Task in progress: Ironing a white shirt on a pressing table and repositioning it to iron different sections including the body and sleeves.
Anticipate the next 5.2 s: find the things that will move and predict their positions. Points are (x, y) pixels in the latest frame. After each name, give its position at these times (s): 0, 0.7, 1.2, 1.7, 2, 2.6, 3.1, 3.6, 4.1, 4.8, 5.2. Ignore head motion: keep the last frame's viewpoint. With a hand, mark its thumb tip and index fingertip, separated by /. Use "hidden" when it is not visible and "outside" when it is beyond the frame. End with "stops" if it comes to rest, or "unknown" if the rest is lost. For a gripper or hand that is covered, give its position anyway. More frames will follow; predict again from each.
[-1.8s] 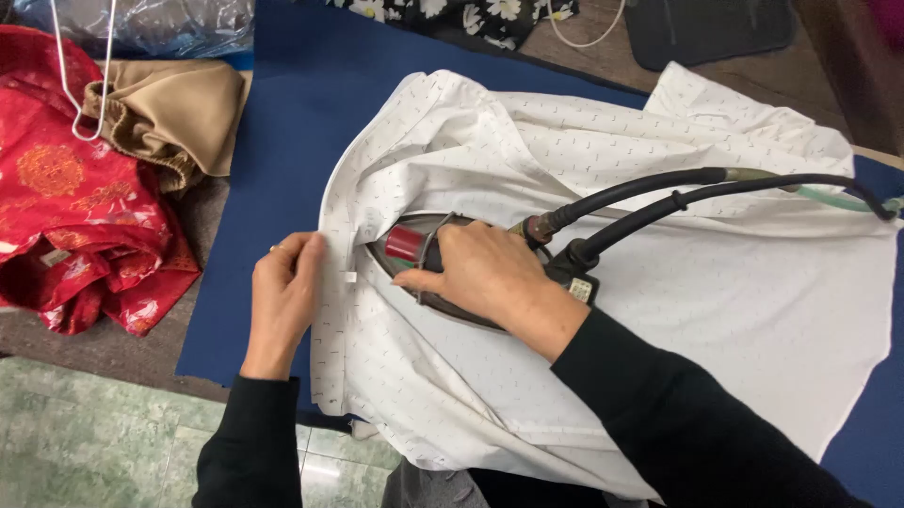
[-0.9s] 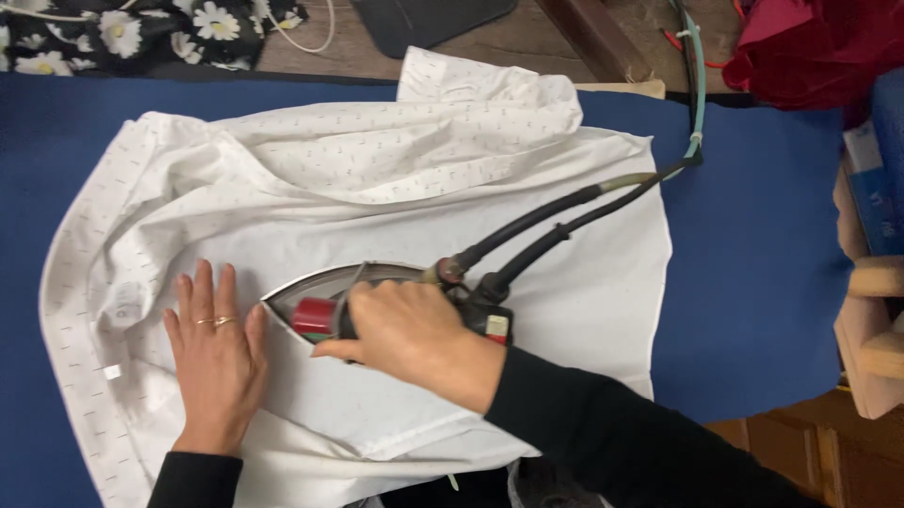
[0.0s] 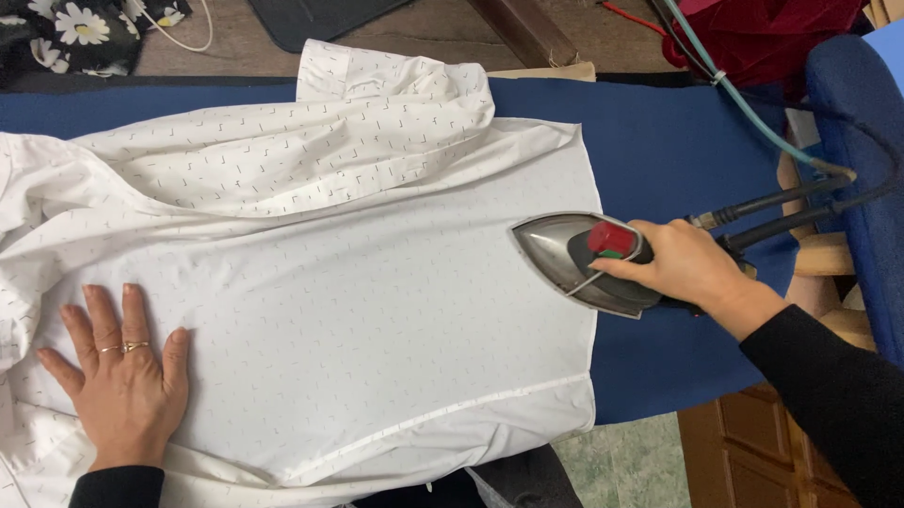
steam iron with red knob: (621, 264) (577, 270) (442, 286) (233, 307) (117, 325) (254, 310) (515, 257) (620, 223) (551, 258) (394, 357) (561, 315)
left hand: (182, 336)/(128, 289) (192, 334)/(154, 281) (147, 319)/(85, 279) outside outside (104, 329)/(59, 286) (157, 321)/(106, 279) stops
right hand: (597, 268)/(634, 258) (544, 291)/(587, 271) (383, 328)/(439, 279) (114, 358)/(220, 308) outside/(87, 354) (142, 364)/(230, 317) (460, 279)/(496, 252) (589, 215)/(630, 221) (519, 307)/(568, 264) (311, 438)/(378, 386) (512, 358)/(555, 324)

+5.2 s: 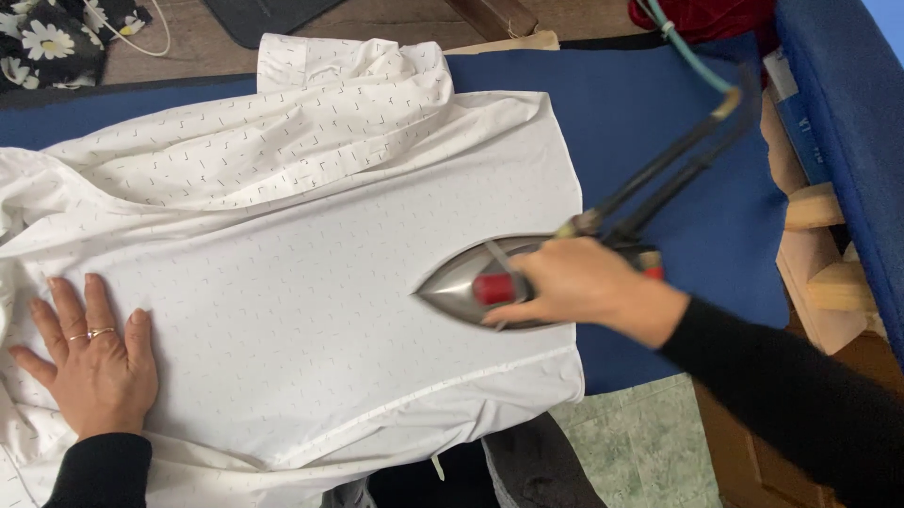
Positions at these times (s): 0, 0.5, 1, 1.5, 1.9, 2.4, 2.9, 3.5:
steam iron with red knob: (534, 281) (582, 285) (438, 299) (164, 298) (252, 282) (515, 239) (605, 209) (644, 200)
left hand: (140, 316)/(90, 279) (137, 314)/(88, 278) (131, 315)/(75, 280) (4, 365)/outside (70, 331)/(38, 296) (125, 311)/(65, 281) stops
right hand: (487, 326)/(531, 291) (557, 343)/(590, 294) (367, 326)/(423, 305) (23, 345)/(103, 309) (146, 324)/(211, 290) (465, 227)/(517, 218) (571, 157)/(617, 191) (631, 142)/(659, 180)

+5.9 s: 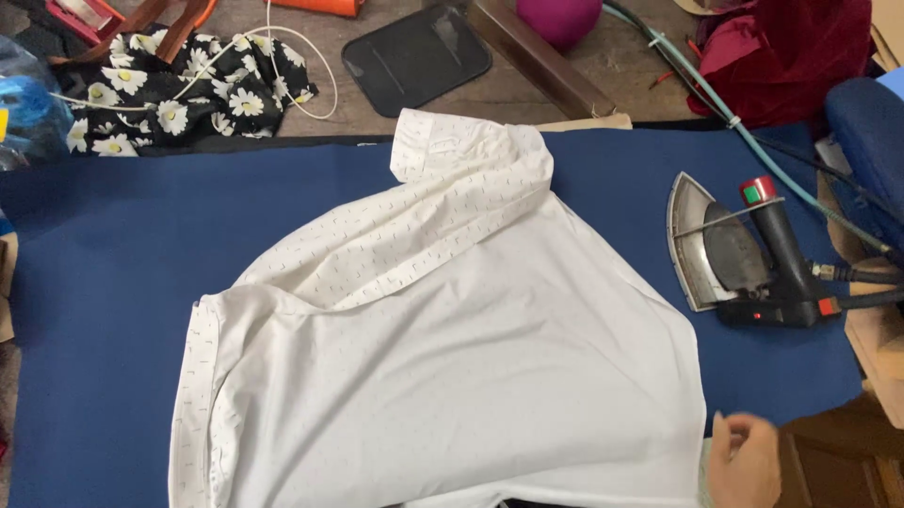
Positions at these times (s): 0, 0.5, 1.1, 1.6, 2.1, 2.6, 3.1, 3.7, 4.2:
white patterned shirt: hidden (431, 334) (429, 317) (417, 325) (421, 307) (420, 291) (412, 303) (407, 303) (425, 311)
right hand: (717, 416)/(727, 421) (554, 153)/(545, 155) (522, 138)/(540, 152) (504, 152)/(523, 171) (596, 129)/(594, 130) (618, 120)/(609, 124) (586, 181)/(595, 166) (605, 194)/(609, 179) (673, 329)/(680, 330)

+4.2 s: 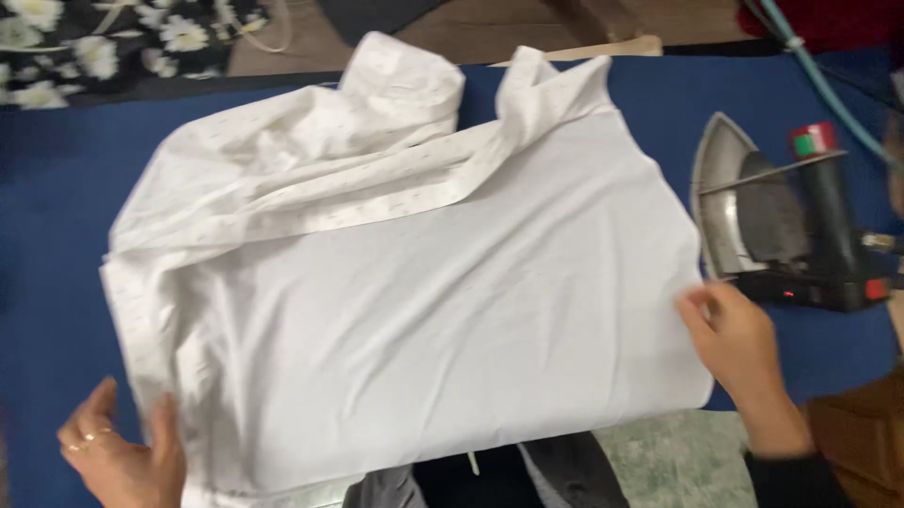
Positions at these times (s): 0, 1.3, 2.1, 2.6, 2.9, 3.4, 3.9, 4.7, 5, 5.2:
white patterned shirt: (410, 275) (406, 283) (396, 293) (412, 286) (417, 286) (426, 279) (422, 284) (404, 280) (389, 284) (371, 283)
left hand: (167, 400)/(114, 387) (132, 446)/(105, 471) (148, 372)/(148, 354) (201, 301)/(183, 266) (196, 291)/(184, 253) (123, 383)/(101, 391) (121, 410)/(95, 434) (216, 317)/(182, 275) (210, 288)/(175, 243) (225, 288)/(187, 250)
right hand: (686, 301)/(694, 302) (714, 342)/(725, 359) (632, 159)/(629, 149) (595, 114)/(614, 105) (603, 108)/(621, 103) (614, 108)/(630, 104) (615, 106)/(630, 101) (609, 104)/(625, 102) (610, 101)/(626, 101) (609, 113)/(620, 104)

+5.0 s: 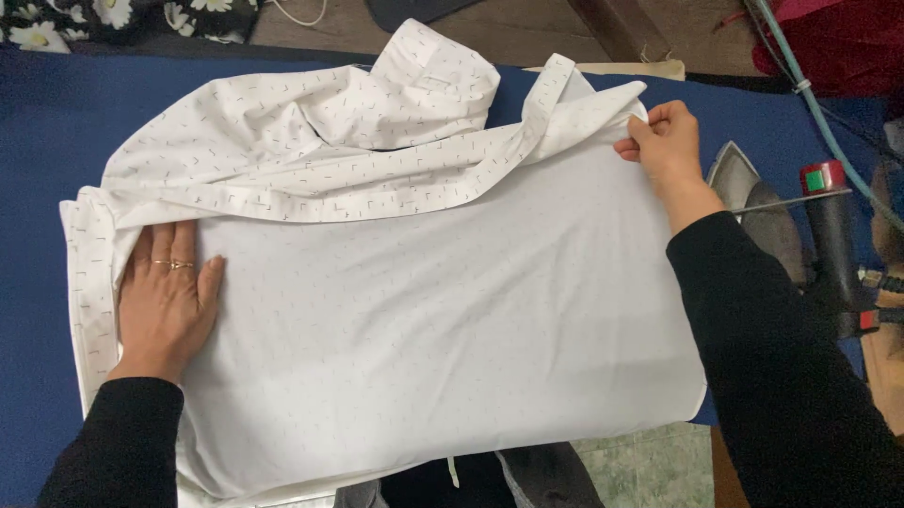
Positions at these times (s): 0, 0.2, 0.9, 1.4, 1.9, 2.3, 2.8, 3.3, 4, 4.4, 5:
steam iron with red knob: (791, 240) (791, 240) (791, 240) (791, 240) (784, 248) (754, 248) (636, 340) (720, 303) (648, 317) (561, 331) (395, 355)
left hand: (214, 262)/(181, 210) (232, 263)/(195, 219) (223, 299)/(177, 251) (306, 324)/(266, 271) (502, 326)/(502, 272) (414, 347)/(402, 295) (428, 343)/(413, 290) (486, 343)/(472, 288) (417, 333)/(408, 278) (295, 319)/(276, 270) (211, 308)/(189, 261)
right hand: (631, 117)/(645, 119) (632, 128)/(643, 121) (614, 234)/(633, 193) (722, 290)/(752, 250) (796, 207)/(787, 231) (760, 234)/(770, 259) (621, 392)/(667, 352) (715, 340)/(732, 301) (632, 365)/(678, 326) (530, 384)/(562, 330) (323, 409)/(385, 348)

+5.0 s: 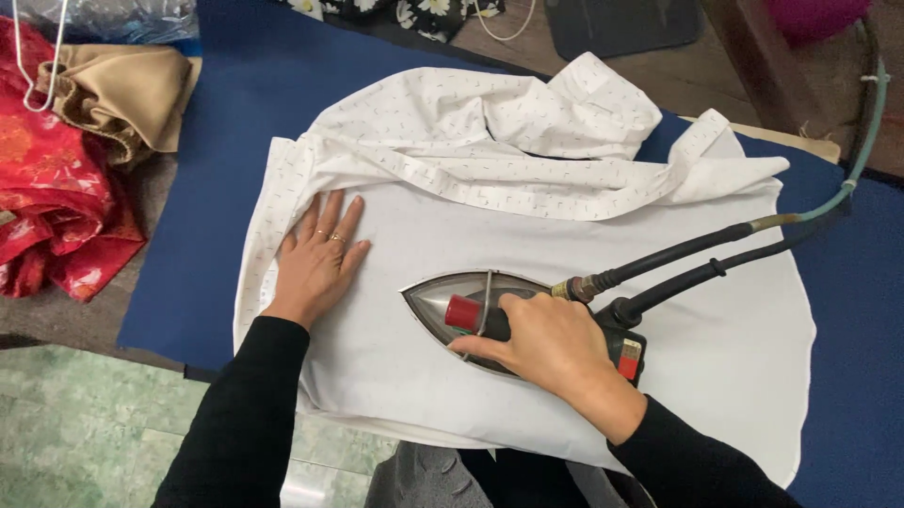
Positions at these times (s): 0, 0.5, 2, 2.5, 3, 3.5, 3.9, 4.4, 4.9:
steam iron with red knob: (516, 327) (429, 314) (360, 320) (365, 299) (377, 258) (367, 312) (376, 264) (420, 274) (550, 306)
white patterned shirt: (530, 268) (525, 278) (513, 270) (512, 269) (508, 275) (503, 269) stops
left hand: (365, 244)/(360, 201) (287, 291)/(253, 296) (259, 279)/(256, 296) (252, 278)/(257, 291) (249, 276)/(255, 287) (243, 271)/(250, 281) (245, 270)/(251, 281) (283, 262)/(277, 246) (381, 256)/(362, 211)
right hand: (459, 348)/(510, 318) (364, 339)/(428, 303) (301, 361)/(354, 316) (308, 329)/(361, 293) (321, 252)/(378, 240) (311, 355)/(362, 314) (312, 282)/(366, 255) (356, 275)/(408, 259) (487, 308)/(542, 298)

